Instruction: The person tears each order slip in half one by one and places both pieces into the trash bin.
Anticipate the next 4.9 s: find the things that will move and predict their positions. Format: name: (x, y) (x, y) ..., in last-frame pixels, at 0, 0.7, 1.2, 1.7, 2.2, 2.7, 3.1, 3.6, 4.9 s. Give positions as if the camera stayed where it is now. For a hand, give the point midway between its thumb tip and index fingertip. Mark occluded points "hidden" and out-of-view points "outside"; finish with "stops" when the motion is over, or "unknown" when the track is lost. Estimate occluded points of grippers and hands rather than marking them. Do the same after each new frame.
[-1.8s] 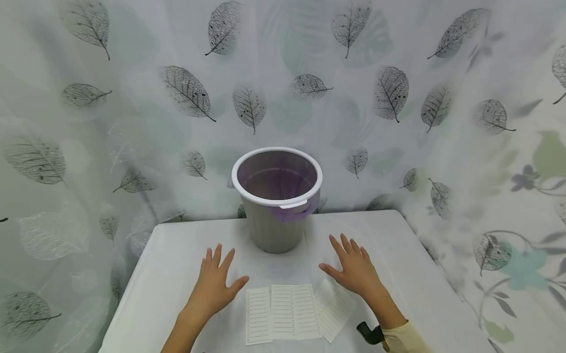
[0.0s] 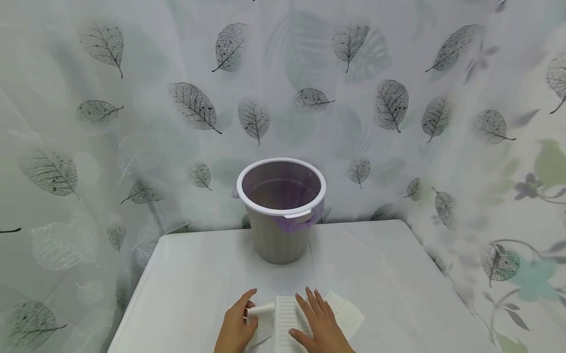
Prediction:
white order slip: (261, 322) (280, 293) (286, 307) (286, 315) (290, 319) (287, 306) (288, 302) (288, 301) (300, 292)
left hand: (259, 305) (272, 281) (281, 288) (286, 304) (288, 309) (280, 299) (278, 296) (278, 292) (268, 286)
right hand: (296, 311) (291, 295) (292, 298) (286, 306) (284, 310) (295, 294) (296, 290) (296, 288) (304, 280)

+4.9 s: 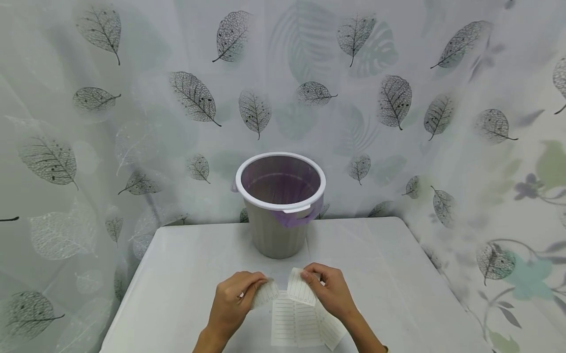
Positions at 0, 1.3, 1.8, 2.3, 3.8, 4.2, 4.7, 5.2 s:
white order slip: (299, 288) (306, 223) (301, 197) (297, 182) hidden hidden hidden hidden
left hand: (267, 281) (255, 211) (261, 185) (264, 174) (270, 182) (268, 188) (256, 222) (249, 243)
right hand: (303, 276) (315, 211) (308, 185) (304, 172) (294, 183) (306, 187) (322, 220) (323, 253)

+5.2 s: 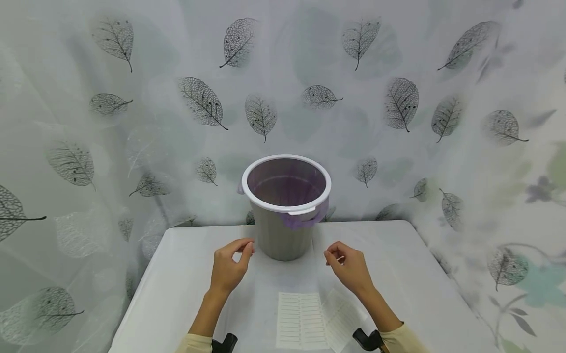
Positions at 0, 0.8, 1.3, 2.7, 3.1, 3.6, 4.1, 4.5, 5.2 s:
white order slip: (344, 325) (344, 325) (341, 329) (320, 319) (310, 318) (297, 308) (294, 308) (295, 305) (300, 316)
left hand: (255, 244) (263, 285) (263, 295) (294, 297) (303, 306) (291, 297) (285, 290) (285, 285) (302, 304)
right hand: (328, 255) (332, 296) (338, 311) (318, 297) (308, 296) (307, 302) (307, 305) (305, 299) (300, 304)

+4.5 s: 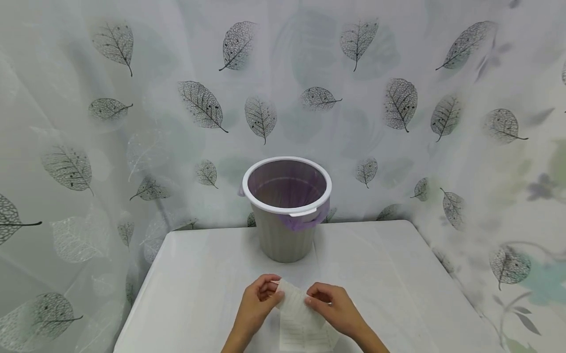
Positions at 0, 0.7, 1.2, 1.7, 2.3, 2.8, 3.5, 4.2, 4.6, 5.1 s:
white order slip: (297, 306) (301, 316) (304, 316) (305, 307) (306, 302) (306, 299) (316, 298) (328, 284) (328, 255) (312, 225)
left hand: (286, 286) (304, 306) (303, 305) (300, 301) (298, 298) (297, 295) (292, 291) (281, 279) (273, 252) (269, 220)
right hand: (307, 301) (302, 306) (305, 303) (311, 296) (312, 292) (312, 288) (319, 281) (331, 267) (332, 240) (317, 209)

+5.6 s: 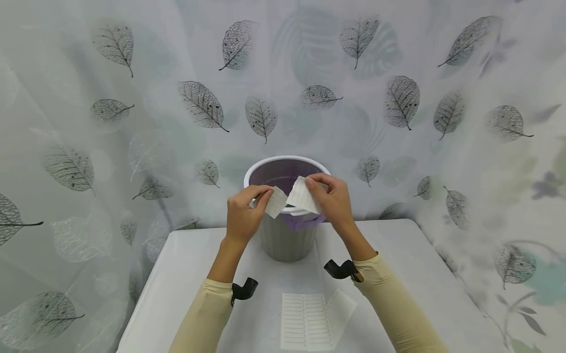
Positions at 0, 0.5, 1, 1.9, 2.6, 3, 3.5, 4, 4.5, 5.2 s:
white order slip: (294, 322) (294, 322) (294, 322) (294, 322) (294, 322) (294, 322) (294, 322) (294, 322) (292, 323) (295, 297)
left hand: (274, 190) (277, 181) (271, 182) (260, 183) (261, 233) (266, 258) (281, 284) (287, 294) (289, 303) (287, 282)
right hand: (308, 181) (297, 174) (293, 181) (310, 183) (328, 219) (326, 239) (323, 262) (320, 281) (317, 287) (305, 285)

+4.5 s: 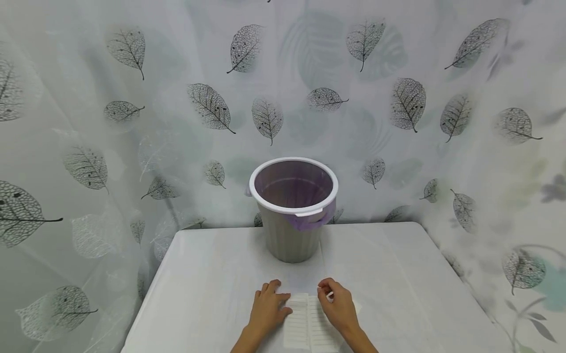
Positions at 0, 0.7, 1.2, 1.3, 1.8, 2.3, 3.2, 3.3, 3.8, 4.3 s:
white order slip: (296, 321) (299, 296) (301, 291) (300, 291) (298, 291) (300, 306) (300, 301) (300, 300) (303, 294) (303, 287)
left hand: (293, 303) (291, 282) (291, 275) (292, 275) (291, 271) (304, 297) (300, 294) (300, 293) (301, 287) (299, 282)
right hand: (321, 288) (309, 286) (309, 283) (309, 283) (309, 284) (302, 296) (306, 292) (306, 291) (308, 285) (307, 279)

